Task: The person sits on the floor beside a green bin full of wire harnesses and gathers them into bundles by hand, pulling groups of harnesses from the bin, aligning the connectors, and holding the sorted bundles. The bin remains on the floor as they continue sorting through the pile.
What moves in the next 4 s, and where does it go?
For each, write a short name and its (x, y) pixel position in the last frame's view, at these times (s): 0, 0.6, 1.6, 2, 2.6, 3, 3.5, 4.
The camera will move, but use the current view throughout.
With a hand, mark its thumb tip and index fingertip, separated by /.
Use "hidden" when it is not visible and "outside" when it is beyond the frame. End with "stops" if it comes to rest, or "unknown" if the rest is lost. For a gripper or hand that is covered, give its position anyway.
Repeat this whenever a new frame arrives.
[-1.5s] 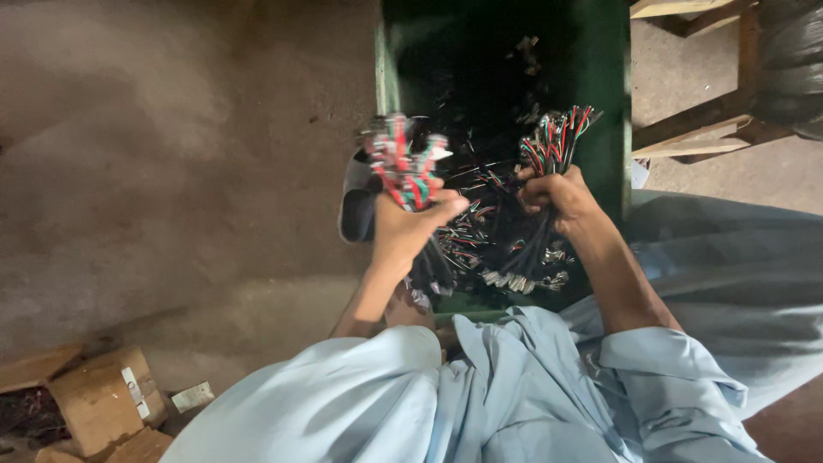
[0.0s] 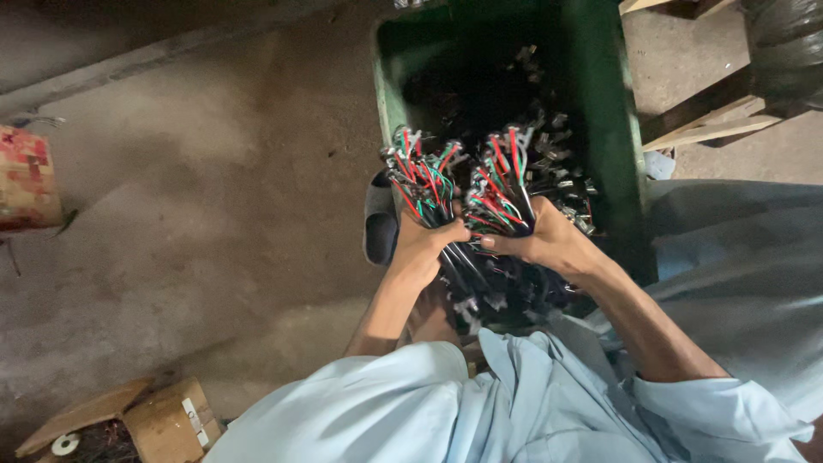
bundle of black wire harnesses: (505, 208) (543, 188) (558, 184) (533, 195) (518, 191) (531, 189) (572, 171) (539, 184)
bundle of black wire harnesses: (430, 199) (423, 215) (423, 217) (428, 216) (433, 213) (431, 212) (437, 219) (446, 220)
left hand: (469, 232)/(456, 193) (453, 227)/(439, 198) (460, 220)/(445, 199) (462, 221)/(441, 201) (473, 217)/(463, 200) (463, 216)/(461, 202) (475, 227)/(466, 212) (489, 237)/(479, 211)
right hand: (483, 248)/(489, 240) (505, 212)/(518, 220) (507, 208)/(514, 204) (492, 227)/(497, 221) (484, 224)/(487, 221) (488, 222)/(482, 209) (531, 182)/(528, 189) (490, 215)/(493, 207)

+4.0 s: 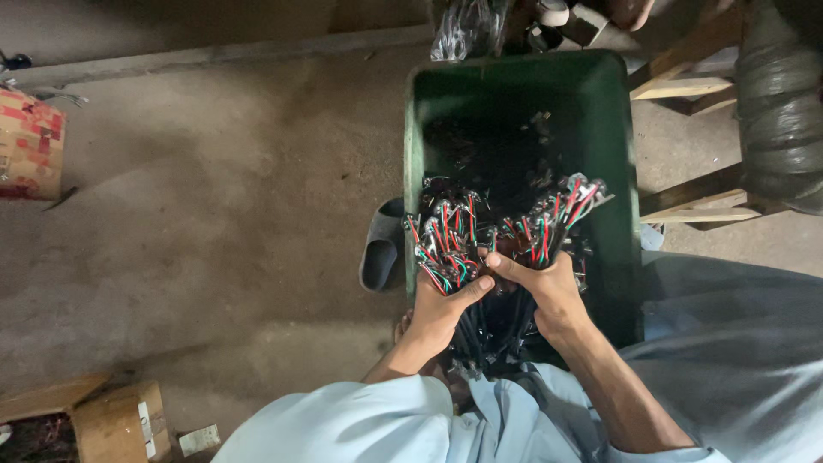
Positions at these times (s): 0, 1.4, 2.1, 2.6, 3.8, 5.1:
bundle of black wire harnesses: (544, 238) (546, 237) (554, 242) (538, 239) (586, 243) (548, 240)
bundle of black wire harnesses: (451, 257) (443, 258) (454, 277) (456, 282) (404, 264) (436, 261)
left hand: (491, 280)/(484, 254) (463, 267)/(471, 264) (480, 300)/(480, 277) (484, 317)/(484, 299) (423, 249)/(410, 241) (471, 262)/(482, 250)
right hand: (494, 259)/(497, 252) (511, 250)/(511, 248) (505, 254)/(517, 248) (488, 258)/(493, 253) (547, 238)/(545, 231) (506, 258)/(508, 250)

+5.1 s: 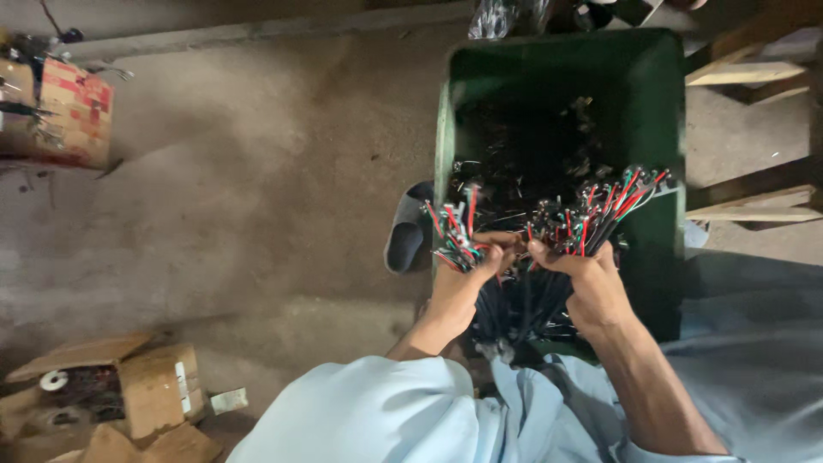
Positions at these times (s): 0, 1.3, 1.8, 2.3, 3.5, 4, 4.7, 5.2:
bundle of black wire harnesses: (581, 231) (567, 243) (584, 239) (563, 239) (525, 253) (577, 246) (590, 242) (569, 250)
bundle of black wire harnesses: (463, 247) (453, 249) (456, 248) (480, 252) (459, 252) (480, 249) (459, 245) (461, 251)
left hand: (499, 250)/(511, 238) (477, 248)/(490, 223) (479, 252)/(487, 257) (506, 265)/(511, 263) (482, 269)/(492, 234) (514, 263)/(517, 246) (483, 252)/(481, 248) (487, 269)/(489, 253)
right hand: (535, 247)/(538, 240) (523, 271)/(523, 250) (530, 254)/(541, 244) (519, 261)/(519, 248) (485, 281)/(494, 242) (524, 260)/(533, 243) (533, 256)/(544, 240) (515, 269)/(528, 249)

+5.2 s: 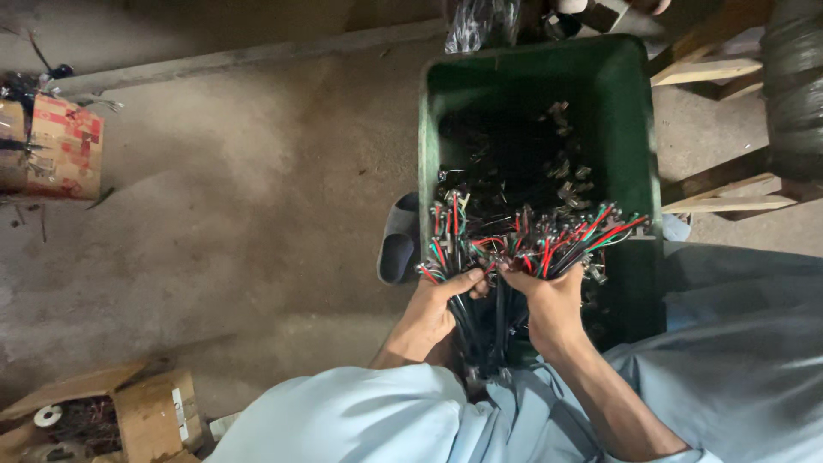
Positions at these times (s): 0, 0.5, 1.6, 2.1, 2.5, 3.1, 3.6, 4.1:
bundle of black wire harnesses: (553, 250) (573, 244) (553, 246) (553, 246) (558, 241) (512, 253) (561, 237) (552, 238)
bundle of black wire harnesses: (449, 257) (434, 251) (434, 248) (449, 250) (431, 259) (434, 262) (431, 246) (440, 262)
left hand: (476, 273)/(477, 257) (458, 261)/(463, 234) (467, 258)/(458, 244) (485, 273)/(490, 260) (456, 275)/(469, 223) (457, 278)/(454, 265) (443, 251)/(467, 228) (488, 273)/(492, 264)
right hand: (503, 271)/(513, 251) (518, 257)/(533, 243) (505, 268)/(512, 246) (495, 260)/(510, 241) (505, 265)/(515, 238) (474, 282)/(477, 268) (507, 261)/(518, 242) (493, 255)/(511, 244)

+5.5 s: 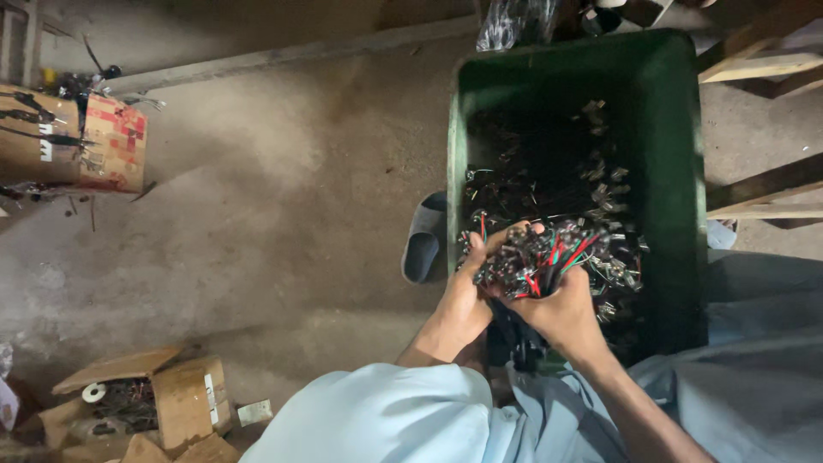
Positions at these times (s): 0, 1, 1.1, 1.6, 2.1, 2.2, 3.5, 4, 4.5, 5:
bundle of black wire harnesses: (540, 264) (587, 249) (580, 252) (551, 264) (572, 254) (572, 254) (601, 252) (578, 264) (603, 246) (569, 257)
left hand: (472, 234)/(524, 225) (500, 249)/(511, 235) (494, 250)/(504, 239) (493, 250)/(502, 242) (506, 256)/(512, 258) (508, 260)/(514, 259) (561, 350)/(559, 246) (561, 311)/(527, 210) (411, 205)/(433, 163) (482, 263)/(504, 232)
right hand: (497, 291)/(510, 261) (527, 275)/(539, 248) (524, 284)/(534, 251) (502, 284)/(514, 257) (519, 272)/(533, 248) (516, 274)/(529, 251) (560, 270)/(568, 241) (539, 278)/(559, 241) (644, 205)/(638, 202) (582, 231)/(577, 221)

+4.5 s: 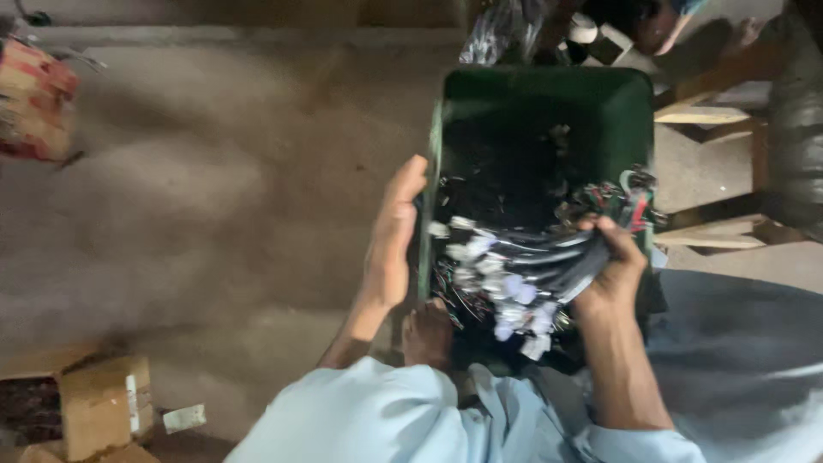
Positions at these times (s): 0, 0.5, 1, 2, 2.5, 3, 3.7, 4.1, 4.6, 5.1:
bundle of black wire harnesses: (566, 260) (538, 267) (568, 138) (511, 143) (508, 147) (508, 147) (508, 147) (508, 147) (508, 147) hidden
left hand: (398, 203)/(421, 164) (463, 267)/(483, 238) (446, 258)/(406, 222) (432, 285)/(415, 246) (434, 281)/(417, 242) (434, 281)/(417, 244) (435, 277)/(417, 240) (435, 278)/(416, 240) (436, 276)/(418, 239) (434, 258)/(423, 222)
right hand: (604, 225)/(599, 221) (548, 244)/(543, 234) (546, 170)/(568, 127) (507, 142)/(511, 138) (490, 180)/(503, 181) (489, 193)/(494, 191) (482, 206)/(486, 207) (461, 190)/(461, 188) (440, 201)/(437, 181) (455, 200)/(459, 187)

